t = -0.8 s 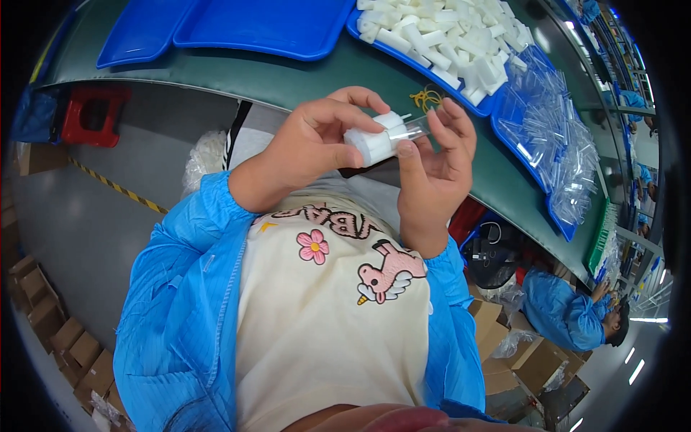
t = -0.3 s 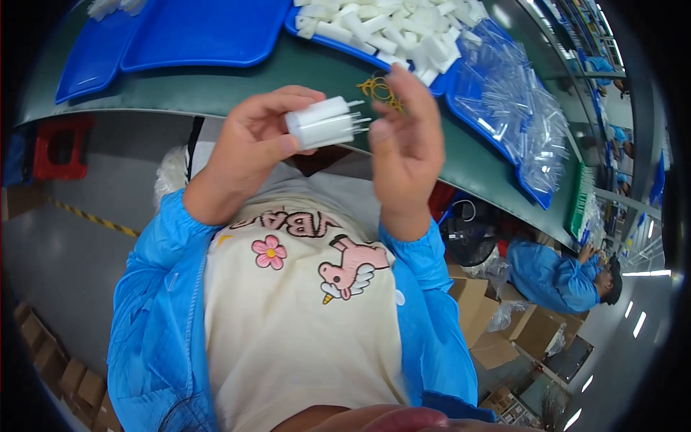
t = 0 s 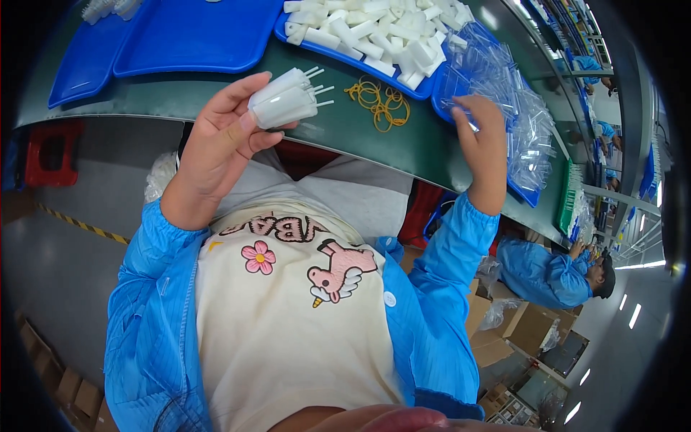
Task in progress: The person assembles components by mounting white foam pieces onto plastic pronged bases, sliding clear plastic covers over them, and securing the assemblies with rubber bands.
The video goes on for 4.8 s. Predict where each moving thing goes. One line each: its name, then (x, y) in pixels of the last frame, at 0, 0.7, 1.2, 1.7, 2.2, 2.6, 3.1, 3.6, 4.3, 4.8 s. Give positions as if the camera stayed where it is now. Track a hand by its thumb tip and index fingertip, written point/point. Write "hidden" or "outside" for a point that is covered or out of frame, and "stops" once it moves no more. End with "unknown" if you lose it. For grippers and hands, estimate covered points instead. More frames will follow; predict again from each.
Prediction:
pronged base with white foam pieces: (283, 99) (303, 134) (310, 141) (312, 148) (307, 147) (299, 157) (310, 149) (313, 153) (316, 175) (317, 174)
clear plastic cover: (465, 117) (462, 123) (383, 138) (366, 148) (360, 147) (346, 155) (345, 146) (325, 156) (321, 176) (321, 176)
left hand: (251, 116)/(264, 81) (276, 148)/(290, 111) (285, 166)/(300, 122) (292, 175)/(297, 135) (292, 181)/(301, 141) (281, 187)/(301, 151) (296, 178)/(310, 145) (298, 199)/(305, 155) (282, 163)/(306, 151) (281, 159)/(307, 149)
right hand: (458, 113)/(459, 101) (454, 128)/(461, 114) (389, 153)/(402, 126) (366, 163)/(380, 142) (360, 165)/(374, 142) (356, 164)/(368, 145) (346, 158)/(360, 130) (315, 172)/(343, 137) (350, 188)/(357, 174) (347, 187)/(355, 178)

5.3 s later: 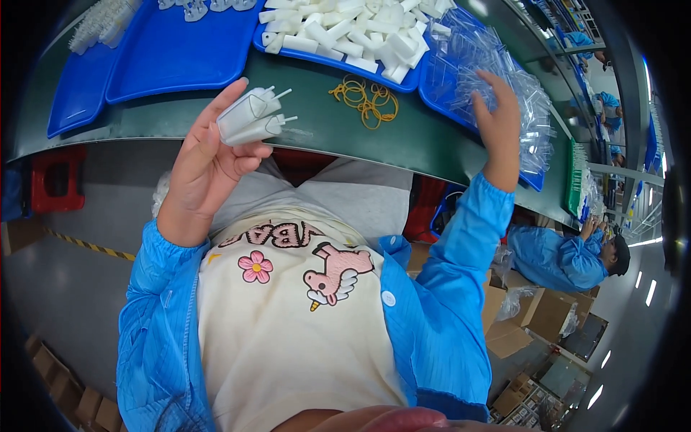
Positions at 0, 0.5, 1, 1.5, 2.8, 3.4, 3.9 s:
pronged base with white foam pieces: (250, 118) (270, 129) (287, 143) (295, 151) (284, 166) (297, 158) (296, 173)
clear plastic cover: hidden (456, 85) (407, 108) (353, 149) (329, 162) (332, 146) (307, 170)
left hand: (216, 130)/(242, 90) (235, 139)/(251, 104) (260, 164)/(269, 125) (275, 176)/(277, 141) (271, 190)/(286, 158) (290, 191)/(301, 158) (282, 222)/(297, 163)
right hand: (478, 93)/(480, 76) (455, 89)/(454, 76) (421, 120)/(420, 105) (363, 162)/(370, 134) (336, 172)/(341, 150) (337, 158)/(348, 133) (305, 187)/(321, 156)

